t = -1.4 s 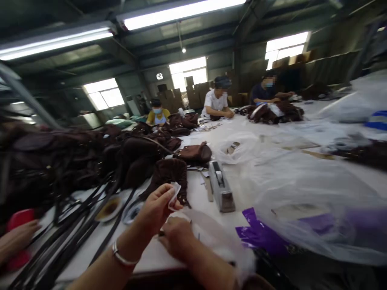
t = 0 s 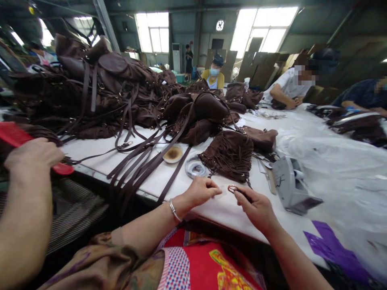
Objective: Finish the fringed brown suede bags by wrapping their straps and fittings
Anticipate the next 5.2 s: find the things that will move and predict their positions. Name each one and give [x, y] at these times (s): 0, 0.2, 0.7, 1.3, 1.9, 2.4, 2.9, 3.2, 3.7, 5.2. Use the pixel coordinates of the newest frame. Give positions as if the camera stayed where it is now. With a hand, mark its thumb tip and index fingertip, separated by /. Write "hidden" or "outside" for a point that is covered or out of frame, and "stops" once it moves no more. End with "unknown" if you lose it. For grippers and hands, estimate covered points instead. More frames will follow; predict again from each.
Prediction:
brown bag strap with buckle: [243, 194] [245, 196] [240, 201] [244, 206] [242, 208] [241, 205] [244, 204] [251, 196] [254, 190] [246, 196]
clear plastic strap sleeve: [216, 193] [221, 194] [227, 195] [228, 200] [231, 204] [235, 204] [235, 200] [240, 189] [248, 186] [244, 196]
left hand: [221, 191]/[219, 194] [225, 193]/[222, 195] [227, 197]/[227, 198] [227, 200]/[227, 201] [232, 206]/[232, 207] [235, 208]/[236, 211] [235, 206]/[238, 200] [240, 189]/[240, 186] [247, 187]/[242, 191] [241, 199]/[239, 203]
right hand: [235, 194]/[232, 190] [236, 195]/[233, 191] [234, 202]/[233, 198] [238, 206]/[234, 207] [241, 208]/[234, 209] [241, 207]/[233, 201] [242, 207]/[233, 208] [246, 198]/[245, 201] [250, 191]/[249, 195] [247, 196]/[249, 205]

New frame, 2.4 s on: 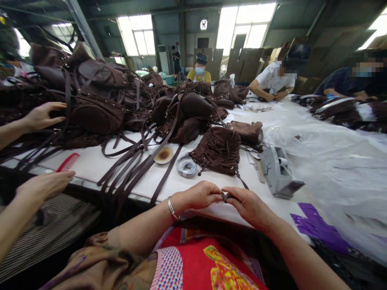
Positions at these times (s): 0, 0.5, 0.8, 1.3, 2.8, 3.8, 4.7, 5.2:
brown bag strap with buckle: [229, 196] [230, 195] [238, 186] [240, 181] [232, 188] [237, 183] [241, 187] [241, 188]
clear plastic strap sleeve: [223, 196] [223, 193] [227, 182] [234, 177] [230, 187] [228, 183] [234, 198] [233, 197]
left hand: [222, 200]/[224, 203] [223, 198]/[226, 192] [226, 181]/[226, 179] [233, 178]/[229, 183] [228, 190]/[226, 195] [233, 186]/[235, 183] [236, 204]/[233, 205] [240, 203]/[236, 208]
right hand: [228, 199]/[221, 194] [229, 198]/[221, 200] [233, 190]/[232, 192] [236, 182]/[236, 186] [234, 187]/[236, 195] [238, 185]/[237, 190] [239, 197]/[236, 194] [241, 196]/[239, 197]

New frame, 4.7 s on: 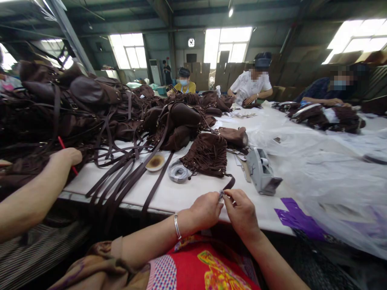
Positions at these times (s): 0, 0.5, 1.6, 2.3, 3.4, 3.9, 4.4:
brown bag strap with buckle: [227, 187] [227, 187] [226, 193] [224, 198] [223, 202] [222, 193] [222, 197]
clear plastic strap sleeve: [221, 197] [220, 197] [215, 211] [216, 218] [217, 214] [218, 207] [221, 206]
left hand: [223, 203]/[222, 205] [226, 201]/[223, 206] [222, 194]/[221, 196] [221, 194]/[226, 193] [224, 186]/[227, 187] [222, 180]/[225, 179] [219, 177]/[221, 178]
right hand: [226, 196]/[224, 194] [227, 195]/[227, 196] [228, 199]/[228, 200] [230, 197]/[228, 197] [231, 189]/[230, 191] [228, 182]/[227, 183] [226, 182]/[224, 185]

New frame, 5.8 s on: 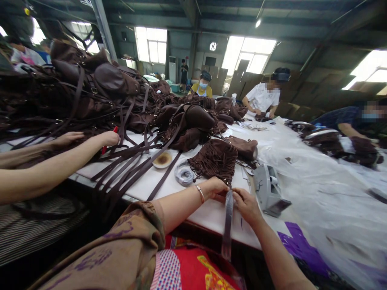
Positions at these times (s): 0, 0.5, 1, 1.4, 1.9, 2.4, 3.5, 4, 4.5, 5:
brown bag strap with buckle: [229, 216] [228, 215] [229, 215] [229, 216] [229, 215] [228, 214] [229, 213] [229, 208] [232, 205] [230, 202]
clear plastic strap sleeve: [228, 223] [226, 223] [228, 221] [229, 222] [229, 219] [227, 219] [228, 219] [229, 208] [233, 201] [230, 198]
left hand: [230, 192]/[231, 192] [230, 188]/[230, 188] [229, 191]/[228, 190] [224, 193]/[228, 196] [226, 191]/[226, 196] [223, 187]/[226, 190] [227, 186]/[225, 191] [238, 195]/[237, 197] [240, 189]/[241, 192] [238, 184]/[239, 188]
right hand: [234, 193]/[231, 191] [234, 195]/[232, 197] [235, 186]/[232, 186] [233, 193]/[231, 195] [232, 191]/[231, 194] [231, 190]/[229, 192] [234, 188]/[231, 187] [240, 192]/[237, 195] [234, 201]/[233, 210] [242, 198]/[239, 200]

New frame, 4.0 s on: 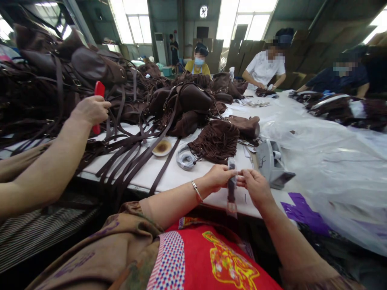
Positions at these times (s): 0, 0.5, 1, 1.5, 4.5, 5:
brown bag strap with buckle: [232, 185] [235, 183] [232, 179] [237, 180] hidden hidden
clear plastic strap sleeve: [232, 185] [235, 179] [232, 176] [237, 176] hidden hidden
left hand: [240, 172]/[239, 175] [242, 166]/[243, 169] [240, 162]/[241, 166] [243, 159]/[243, 162] [224, 177]/[226, 174] [227, 174]/[230, 168]
right hand: [242, 170]/[239, 173] [237, 178]/[236, 187] [244, 174]/[242, 177] [240, 189]/[231, 194] unknown

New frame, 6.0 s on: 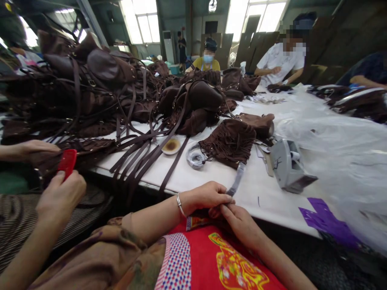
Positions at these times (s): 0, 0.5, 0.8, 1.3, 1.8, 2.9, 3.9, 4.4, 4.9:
brown bag strap with buckle: [233, 189] [220, 191] [223, 195] [223, 183] [217, 185] [226, 178] [221, 181] [224, 178] [224, 177]
clear plastic strap sleeve: [235, 185] [220, 191] [223, 195] [223, 185] [217, 187] [226, 178] [221, 181] [224, 178] [224, 177]
flat tan strip tool: [268, 165] [268, 165] [268, 165] [268, 165] [268, 165] [268, 165] [268, 165] [263, 167] [258, 168]
left hand: [233, 202]/[227, 209] [211, 186]/[211, 187] [221, 184]/[207, 184] [218, 183]/[218, 184] [215, 187]/[208, 190] [221, 181]/[222, 182] [224, 187]/[218, 186] [221, 183]/[219, 186] [221, 183]/[217, 185]
right hand: [223, 206]/[220, 218] [228, 193]/[231, 200] [224, 197]/[227, 203] [224, 181]/[227, 184] [221, 180]/[226, 185] [231, 180]/[228, 176] [223, 184]/[225, 185] unknown

